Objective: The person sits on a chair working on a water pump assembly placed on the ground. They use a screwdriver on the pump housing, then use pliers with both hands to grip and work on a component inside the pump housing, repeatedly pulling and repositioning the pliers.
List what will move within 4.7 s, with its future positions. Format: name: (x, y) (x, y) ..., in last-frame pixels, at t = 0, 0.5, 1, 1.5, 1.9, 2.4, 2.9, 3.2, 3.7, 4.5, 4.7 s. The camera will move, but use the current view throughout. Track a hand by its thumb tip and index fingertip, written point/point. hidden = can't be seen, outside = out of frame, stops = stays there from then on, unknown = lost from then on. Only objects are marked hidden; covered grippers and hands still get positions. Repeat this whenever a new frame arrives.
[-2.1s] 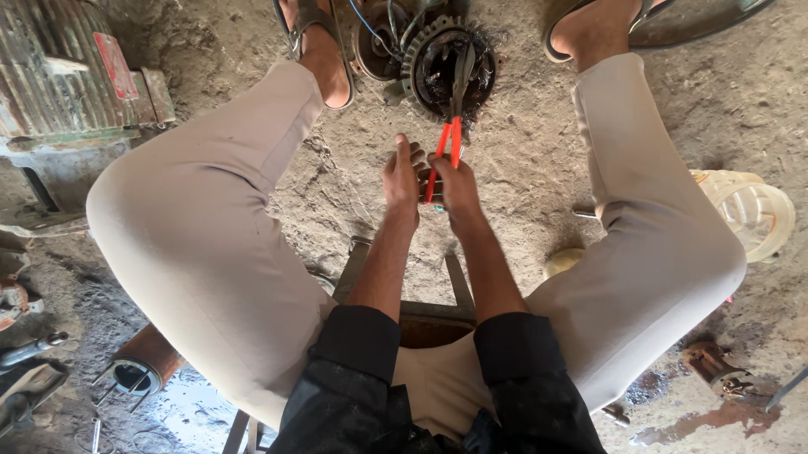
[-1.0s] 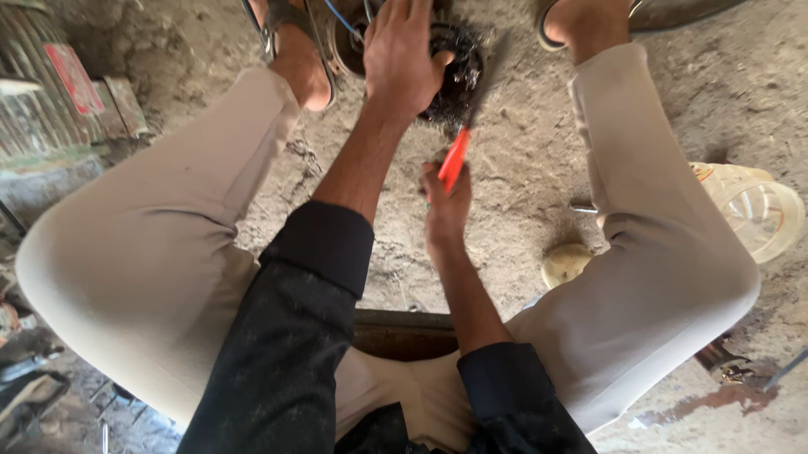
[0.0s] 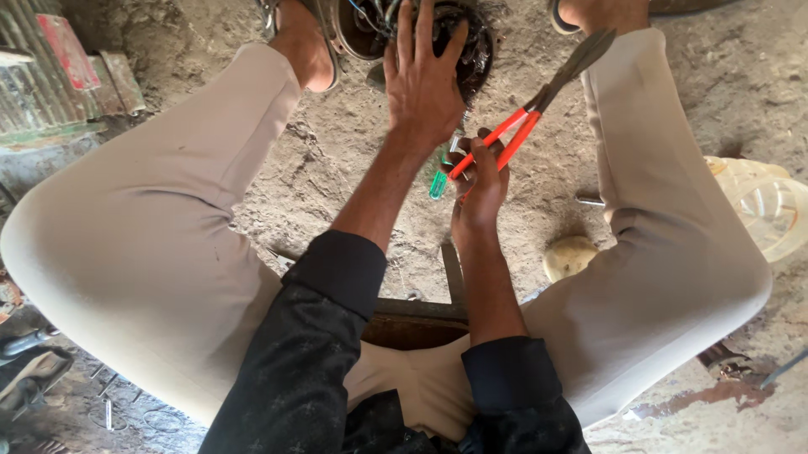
orange-handled long pliers: (529, 111) (522, 109) (515, 102) (485, 111) (452, 127) (463, 112) (457, 107) (452, 116) (454, 118) (431, 118) (435, 110)
left hand: (446, 73)/(462, 20) (440, 82)/(453, 44) (427, 81)/(459, 36) (430, 69)/(452, 36) (395, 68)/(396, 46) (400, 74)/(374, 49) (412, 77)/(398, 62) (409, 76)/(392, 59) (412, 72)/(393, 57) (402, 80)/(390, 64) (407, 65)/(387, 46)
right hand: (480, 142)/(477, 134) (475, 141)/(471, 134) (465, 144)/(464, 133) (452, 161)/(442, 153) (431, 171)/(421, 173) (465, 135)/(446, 161) (442, 146)/(437, 152) (433, 164)/(436, 159) (437, 159)/(426, 158) (398, 152)/(405, 146) (407, 144)/(409, 128)

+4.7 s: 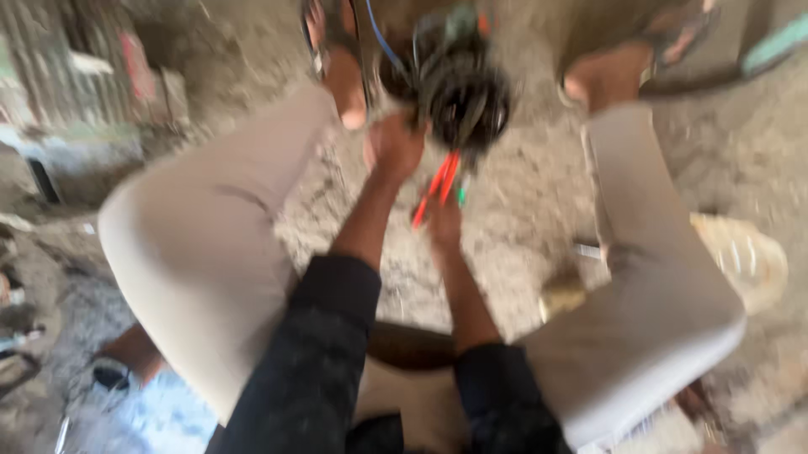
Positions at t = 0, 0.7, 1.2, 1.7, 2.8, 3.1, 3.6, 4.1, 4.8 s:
left hand: (434, 114)/(417, 97) (440, 150)/(423, 149) (467, 168)/(455, 177) (466, 170)/(452, 184) (473, 171)/(453, 175) (474, 169)/(453, 173) (462, 178)/(444, 172) (480, 172)/(457, 178) (476, 172)/(455, 169)
right hand: (426, 181)/(428, 169) (429, 183)/(424, 184) (430, 187)/(420, 188) (431, 188)/(421, 192) (434, 181)/(420, 189) (434, 183)/(423, 191) (416, 186)/(416, 185) (441, 181)/(429, 184) (437, 181)/(427, 191)

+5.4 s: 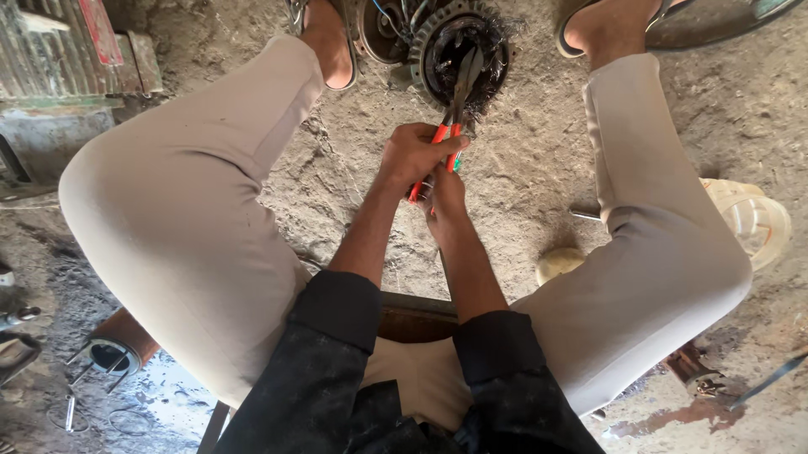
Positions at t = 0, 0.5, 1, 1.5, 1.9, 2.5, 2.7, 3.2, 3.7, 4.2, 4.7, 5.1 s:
left hand: (471, 140)/(448, 137) (469, 135)/(447, 135) (465, 135)/(444, 135) (460, 134)/(447, 127) (463, 131)/(449, 117) (459, 121)/(448, 125) (465, 131)/(450, 129) (469, 133)/(446, 146) (469, 125)/(445, 137) (458, 130)/(446, 123) (463, 132)/(452, 122) (467, 140)/(449, 143)
right hand: (431, 152)/(418, 155) (430, 150)/(417, 156) (427, 148)/(413, 156) (416, 144)/(407, 154) (416, 145)/(409, 159) (407, 140)/(409, 148) (415, 143)/(411, 145) (423, 147)/(410, 153) (426, 143)/(411, 150) (411, 143)/(404, 151) (422, 130)/(409, 135) (422, 143)/(408, 142)

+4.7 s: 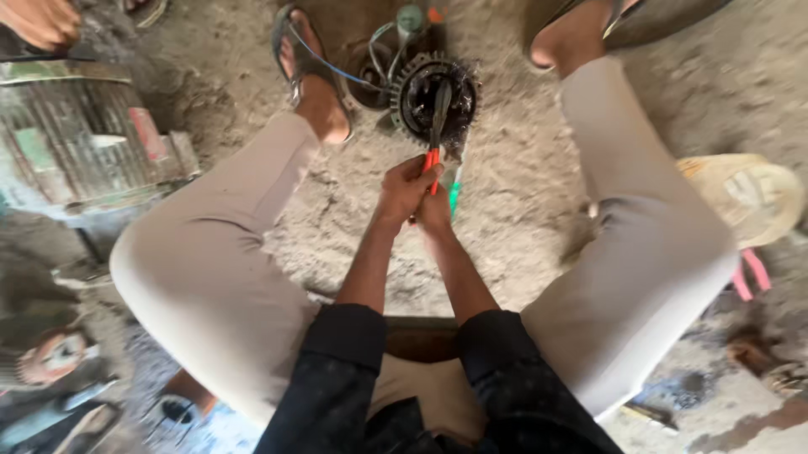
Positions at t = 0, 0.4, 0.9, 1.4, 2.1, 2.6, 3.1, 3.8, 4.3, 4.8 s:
left hand: (447, 158)/(439, 150) (452, 163)/(440, 169) (448, 167)/(435, 169) (443, 170)/(433, 171) (449, 163)/(442, 162) (456, 160)/(437, 167) (454, 158)/(433, 175) (451, 162)/(433, 180) (450, 157)/(433, 175) (444, 162)/(435, 168)
right hand: (413, 163)/(403, 169) (416, 174)/(404, 175) (419, 175)/(407, 178) (415, 177)/(406, 191) (416, 165)/(404, 174) (421, 166)/(407, 170) (429, 167)/(406, 173) (427, 178)/(409, 185) (426, 173)/(409, 182) (409, 174)/(401, 179)

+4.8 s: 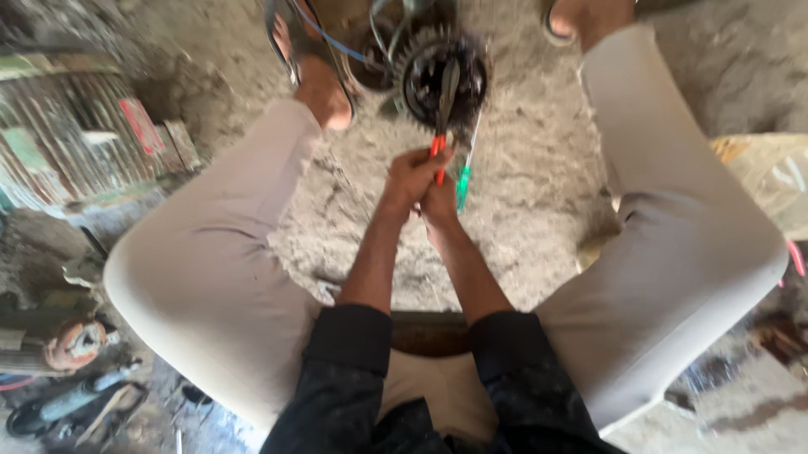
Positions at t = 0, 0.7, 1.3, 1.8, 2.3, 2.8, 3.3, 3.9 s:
left hand: (455, 145)/(446, 151) (470, 145)/(442, 154) (453, 150)/(439, 157) (455, 145)/(435, 152) (451, 145)/(439, 146) (458, 146)/(441, 147) (449, 141)/(439, 141) (394, 130)/(404, 139)
right hand: (418, 160)/(410, 164) (435, 147)/(414, 154) (418, 157)/(407, 170) (426, 151)/(409, 156) (418, 155)/(405, 165) (428, 152)/(406, 160) (415, 152)/(405, 164) (414, 145)/(397, 156)

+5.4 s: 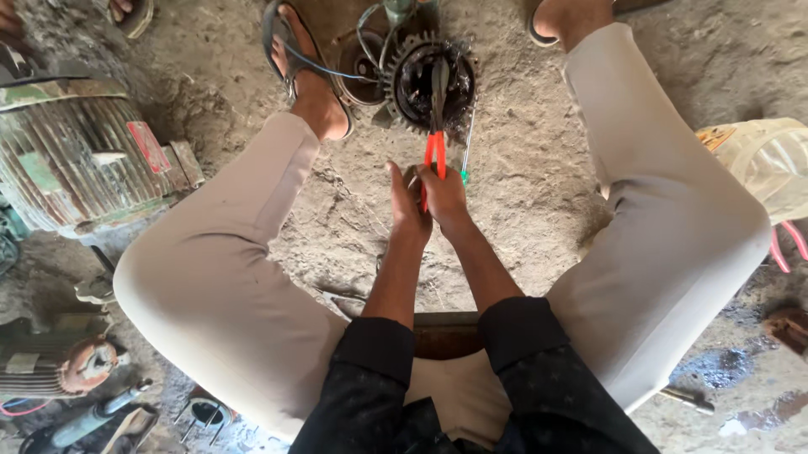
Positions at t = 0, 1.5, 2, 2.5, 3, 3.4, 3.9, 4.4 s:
left hand: (383, 150)/(427, 145) (382, 157)/(417, 158) (367, 155)/(405, 151) (366, 165)/(416, 154) (372, 159)/(412, 156) (369, 161)/(405, 161) (370, 160)/(405, 161) (451, 174)/(432, 174)

